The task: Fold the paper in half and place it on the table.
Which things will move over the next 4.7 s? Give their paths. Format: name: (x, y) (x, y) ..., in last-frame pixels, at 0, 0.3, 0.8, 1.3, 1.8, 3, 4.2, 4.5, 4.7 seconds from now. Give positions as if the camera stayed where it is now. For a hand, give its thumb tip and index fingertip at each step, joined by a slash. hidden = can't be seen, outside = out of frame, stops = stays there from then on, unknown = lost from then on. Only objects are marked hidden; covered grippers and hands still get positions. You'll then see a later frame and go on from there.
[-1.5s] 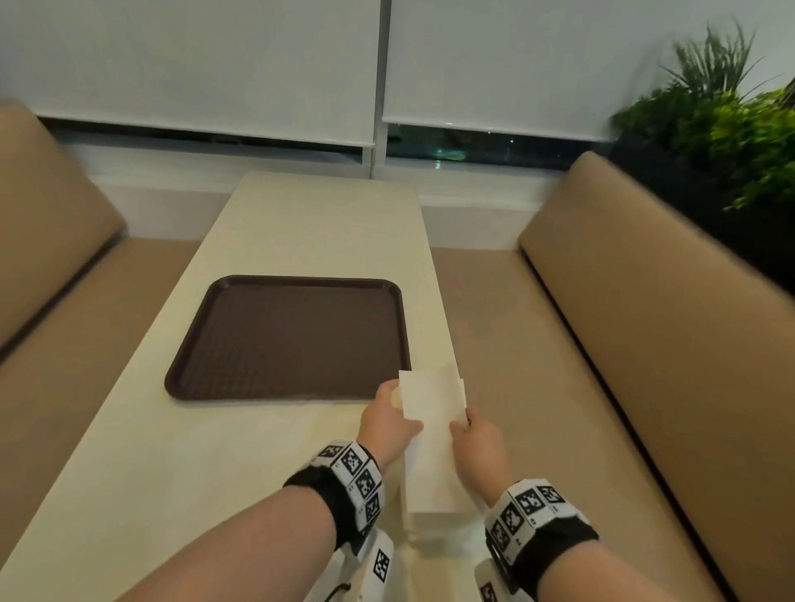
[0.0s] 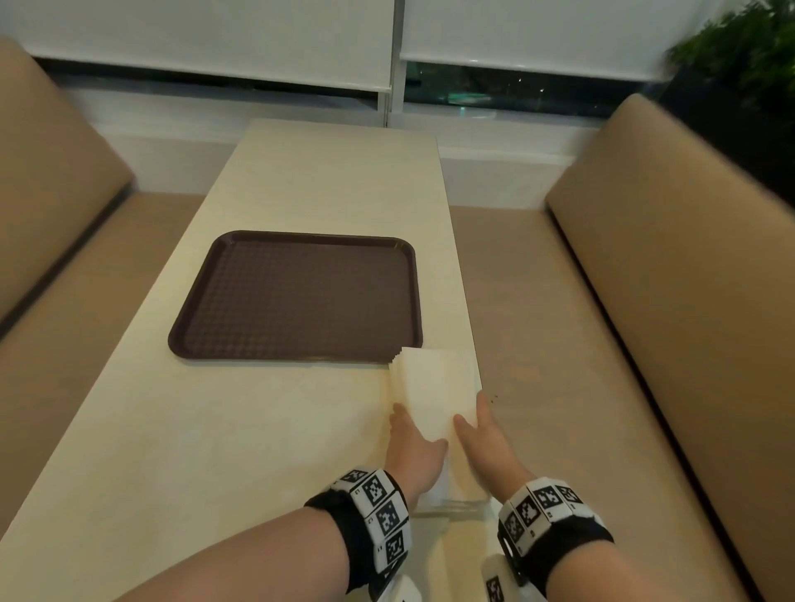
white paper sheet: hidden hidden hidden hidden (280, 500) outside (271, 600) (299, 588) (347, 542)
left hand: (442, 439)/(392, 402) (445, 461)/(401, 404) (449, 465)/(425, 419) (348, 407)/(335, 380) (233, 564)/(242, 494) (167, 531)/(221, 439) (313, 433)/(301, 440) (352, 441)/(348, 445) (404, 434)/(404, 431)
right hand: (458, 416)/(477, 391) (455, 416)/(477, 376) (447, 424)/(445, 389) (446, 412)/(447, 378) (297, 597)/(319, 522) (268, 458)/(294, 407) (347, 586)/outside (426, 567)/(432, 513) (398, 510)/(420, 561)

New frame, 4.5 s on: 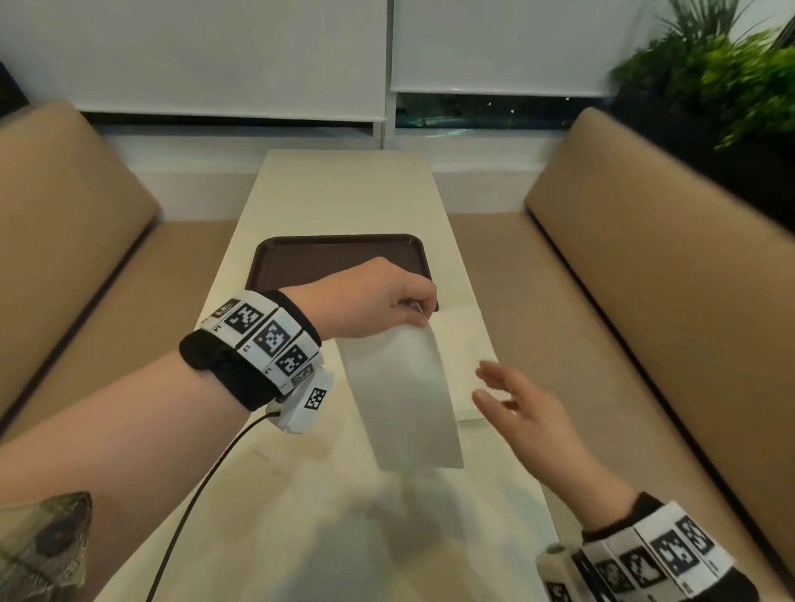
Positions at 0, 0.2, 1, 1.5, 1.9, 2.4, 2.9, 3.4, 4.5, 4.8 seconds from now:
white paper sheet: (404, 391) (427, 370) (468, 361) stops
white paper sheet: hidden hidden hidden hidden (371, 424) (371, 424) (358, 423) (370, 428) (343, 401) (344, 377)
left hand: (422, 314)/(420, 317) (453, 308)/(453, 307) (454, 342)/(430, 317) (445, 330)/(411, 325) (342, 431)/(340, 411) (325, 478)/(328, 430) (338, 412)/(328, 434) (345, 439)/(330, 432) (316, 377)/(334, 407) (312, 344)/(355, 356)
right hand: (473, 393)/(472, 366) (451, 366)/(469, 386) (479, 348)/(488, 327) (480, 335)/(491, 335) (431, 413)/(425, 395) (387, 452)/(403, 422) (365, 412)/(366, 407) (420, 426)/(406, 409) (359, 382)/(357, 387) (364, 365)/(358, 363)

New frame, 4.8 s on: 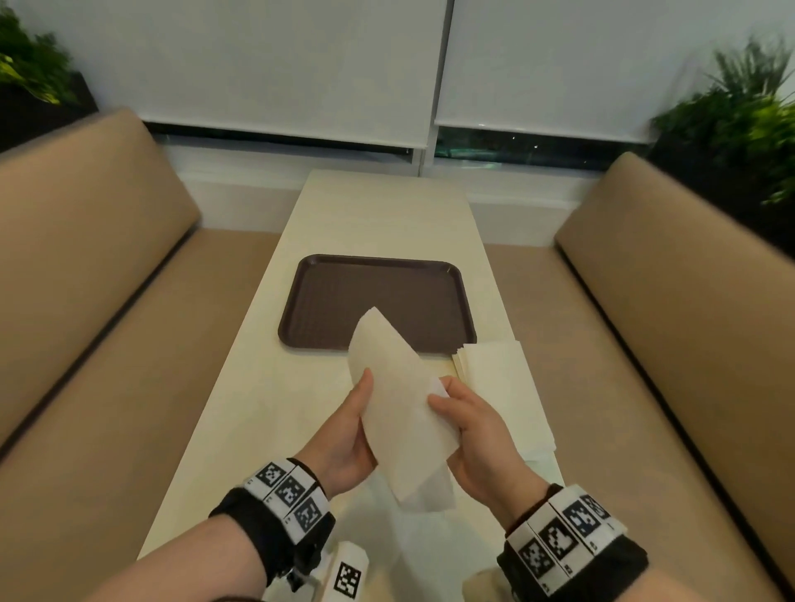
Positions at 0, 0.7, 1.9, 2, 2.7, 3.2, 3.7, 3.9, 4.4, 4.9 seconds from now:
white paper sheet: (402, 407) (486, 397) (509, 396) (508, 394) (508, 394) (508, 394) (508, 394) (508, 394) hidden hidden
white paper sheet: hidden hidden hidden hidden (411, 463) (396, 460) (415, 405) (421, 416) (500, 394) (511, 383)
left hand: (369, 370)/(406, 385) (465, 390)/(451, 351) (500, 390)/(456, 366) (502, 384)/(456, 365) (380, 506)/(375, 474) (380, 460)/(365, 470) (383, 386)/(405, 398) (392, 386)/(407, 402) (478, 383)/(464, 332) (486, 376)/(486, 356)
right hand: (425, 397)/(420, 395) (496, 395)/(486, 387) (517, 384)/(531, 369) (518, 381)/(533, 371) (442, 497)/(448, 472) (419, 439)/(417, 448) (432, 408)/(426, 409) (436, 423)/(453, 400) (517, 400)/(508, 402) (522, 387)/(526, 363)

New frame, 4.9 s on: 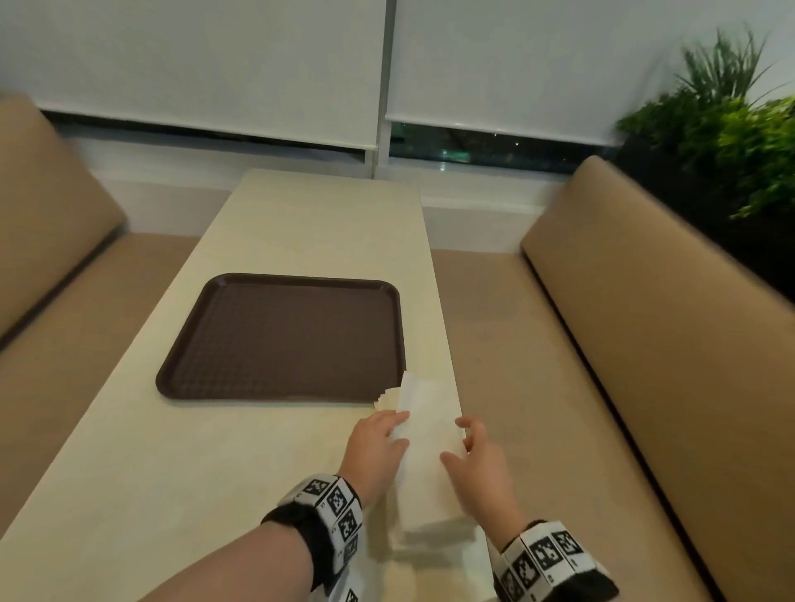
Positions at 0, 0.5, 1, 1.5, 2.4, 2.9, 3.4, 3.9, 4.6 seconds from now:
white paper sheet: hidden hidden hidden outside outside (283, 557) (347, 589) (325, 582) outside
left hand: (404, 438)/(408, 410) (418, 440)/(374, 413) (286, 466)/(292, 456) outside/(235, 537) (238, 579)/(257, 533) outside/(291, 496) (272, 554)/(285, 472) (213, 571)/(210, 432) (117, 599)/(143, 556)
right hand: (445, 453)/(454, 420) (437, 452)/(461, 435) (424, 500)/(415, 485) outside (306, 584)/(316, 597) (303, 536)/(286, 494) (411, 503)/(400, 469) (423, 543)/(425, 497) (416, 592)/(393, 597)

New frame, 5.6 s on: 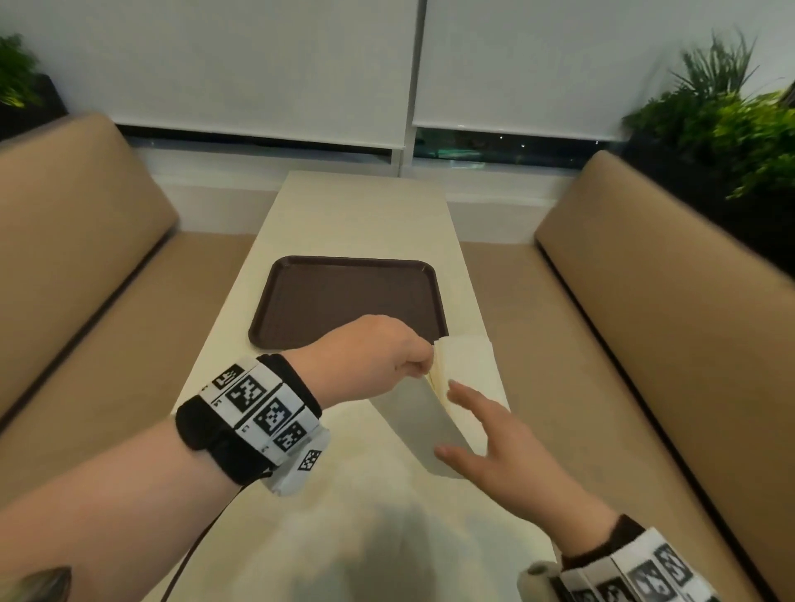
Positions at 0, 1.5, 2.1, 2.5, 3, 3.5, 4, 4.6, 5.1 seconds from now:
white paper sheet: (420, 420) (472, 380) stops
white paper sheet: hidden hidden (348, 474) (348, 474) (329, 492) (334, 488) (410, 409) (411, 389) (391, 422)
left hand: (418, 359)/(425, 368) (456, 358)/(432, 365) (325, 443)/(314, 434) (317, 458)/(322, 462) (324, 458)/(326, 459) (338, 463)/(353, 432) (355, 391)/(327, 363) (350, 374)/(357, 341) (379, 359)/(375, 357)
right hand: (443, 436)/(441, 391) (495, 364)/(502, 366) (398, 490)/(411, 478) (361, 493)/(375, 467) (375, 498)/(376, 493) (361, 465)/(360, 452) (452, 383)/(452, 366) (465, 387)/(470, 361) (390, 389)/(414, 348)

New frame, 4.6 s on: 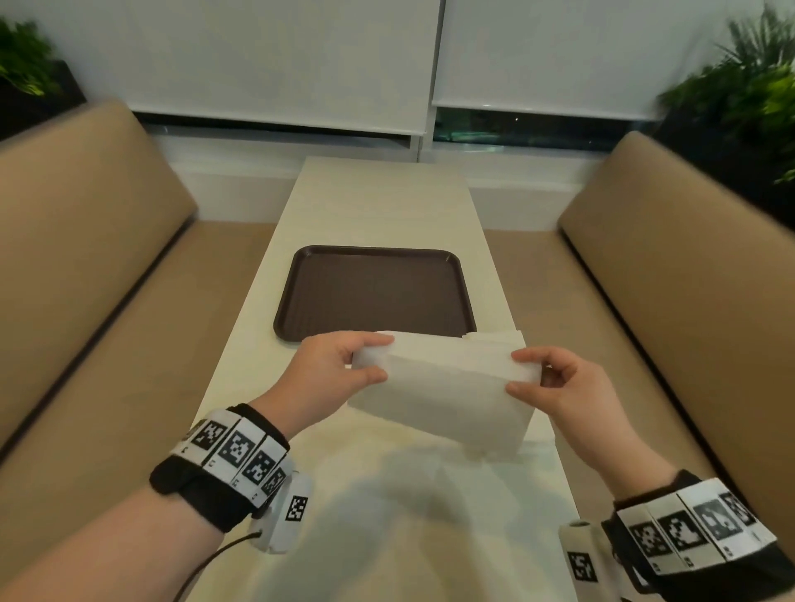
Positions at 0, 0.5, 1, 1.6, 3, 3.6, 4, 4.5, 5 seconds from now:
white paper sheet: (447, 387) (429, 423) (425, 401) (511, 382) (507, 388) stops
white paper sheet: hidden hidden hidden hidden hidden (370, 461) (371, 486) (371, 472) (394, 441)
left hand: (385, 372)/(394, 338) (416, 358)/(412, 355) (425, 318)/(428, 305) (495, 372)/(490, 359) (448, 332)/(439, 348) (327, 460)/(328, 437) (321, 456)/(317, 410) (314, 440)/(311, 404) (323, 416)/(324, 404)
right hand: (506, 387)/(511, 360) (429, 390)/(451, 345) (464, 420)/(488, 444) (541, 374)/(544, 388) (547, 353)/(547, 344) (414, 483)/(419, 453) (406, 476)/(433, 457) (431, 449)/(434, 436) (450, 436)/(443, 435)

